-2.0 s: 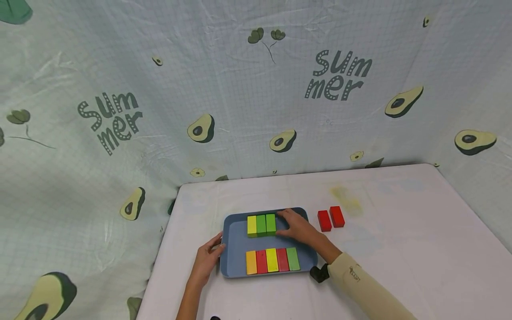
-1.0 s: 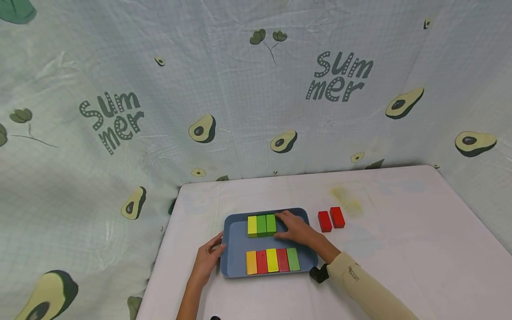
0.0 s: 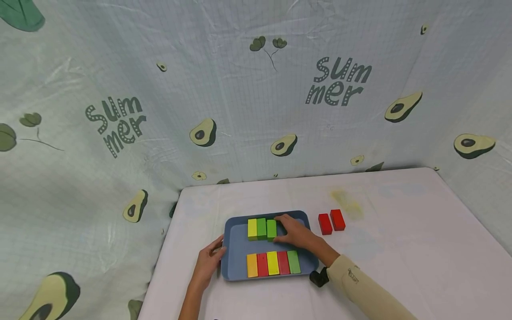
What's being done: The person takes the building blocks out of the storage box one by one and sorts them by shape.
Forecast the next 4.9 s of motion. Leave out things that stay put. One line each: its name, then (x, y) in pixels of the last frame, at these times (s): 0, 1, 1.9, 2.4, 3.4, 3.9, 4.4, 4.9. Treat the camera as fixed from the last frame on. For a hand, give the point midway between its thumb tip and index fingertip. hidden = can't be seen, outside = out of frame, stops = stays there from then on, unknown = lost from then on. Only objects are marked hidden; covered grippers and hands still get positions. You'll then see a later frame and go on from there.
green block: (272, 229) (277, 228) (288, 223) (293, 220) (304, 220) (313, 217) (323, 216) (330, 215)
right hand: (269, 230) (276, 228) (287, 223) (292, 220) (302, 218) (311, 216) (322, 214) (328, 213)

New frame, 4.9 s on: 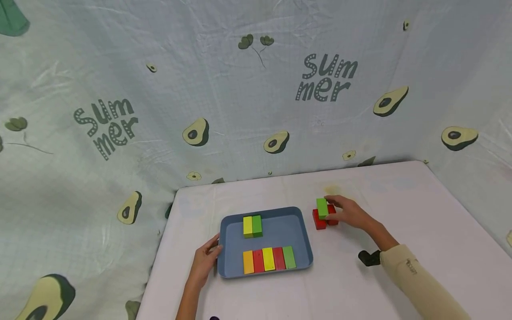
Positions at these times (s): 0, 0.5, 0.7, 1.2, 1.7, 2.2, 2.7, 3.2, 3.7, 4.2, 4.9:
green block: (322, 209) (330, 203) (334, 203) (343, 206) (344, 209) stops
right hand: (321, 207) (330, 202) (333, 202) (342, 205) (343, 209) (342, 210) (337, 200) (319, 193) (296, 198) (280, 207) (269, 218)

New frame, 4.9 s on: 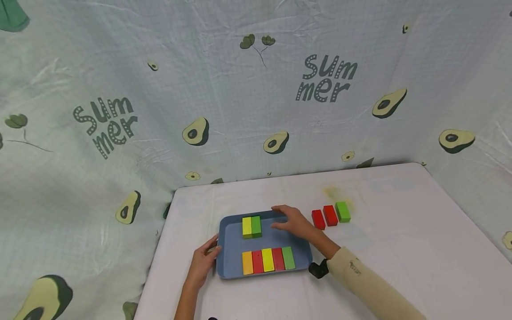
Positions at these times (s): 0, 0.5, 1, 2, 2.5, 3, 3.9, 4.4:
green block: (256, 226) (256, 226) (256, 226) (255, 229) (257, 231) (260, 227) (268, 222) (276, 218)
right hand: (268, 218) (264, 222) (259, 224) (255, 228) (256, 231) (259, 226) (268, 223) (275, 217)

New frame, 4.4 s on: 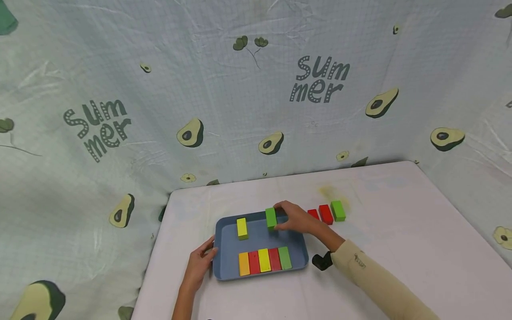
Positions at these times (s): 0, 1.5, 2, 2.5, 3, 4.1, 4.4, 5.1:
green block: (271, 219) (301, 201) (312, 200) (324, 200) (336, 198) (349, 204) stops
right hand: (270, 218) (301, 201) (311, 200) (324, 200) (336, 198) (348, 203) stops

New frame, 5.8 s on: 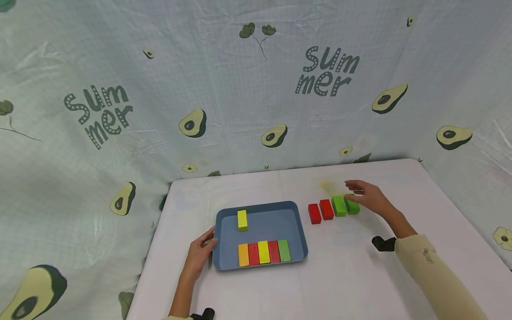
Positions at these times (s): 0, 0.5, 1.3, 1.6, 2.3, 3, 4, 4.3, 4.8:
right hand: (342, 190) (321, 194) (296, 211) (289, 213) (272, 214) (261, 215) (254, 216) (251, 215) (249, 216)

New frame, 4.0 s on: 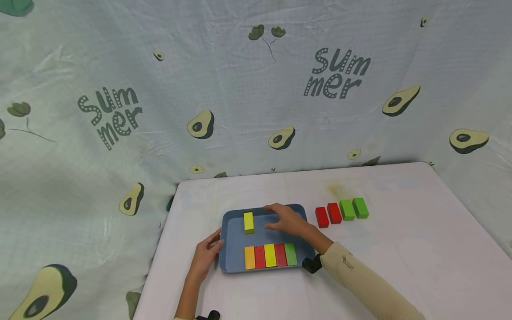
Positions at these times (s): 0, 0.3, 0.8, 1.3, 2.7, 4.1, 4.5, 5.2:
yellow block: (249, 222) (249, 222) (249, 222) (249, 222) (248, 225) (254, 225) (258, 223) (265, 220)
right hand: (260, 218) (258, 218) (255, 218) (251, 220) (248, 224) (251, 225) (255, 223) (263, 220)

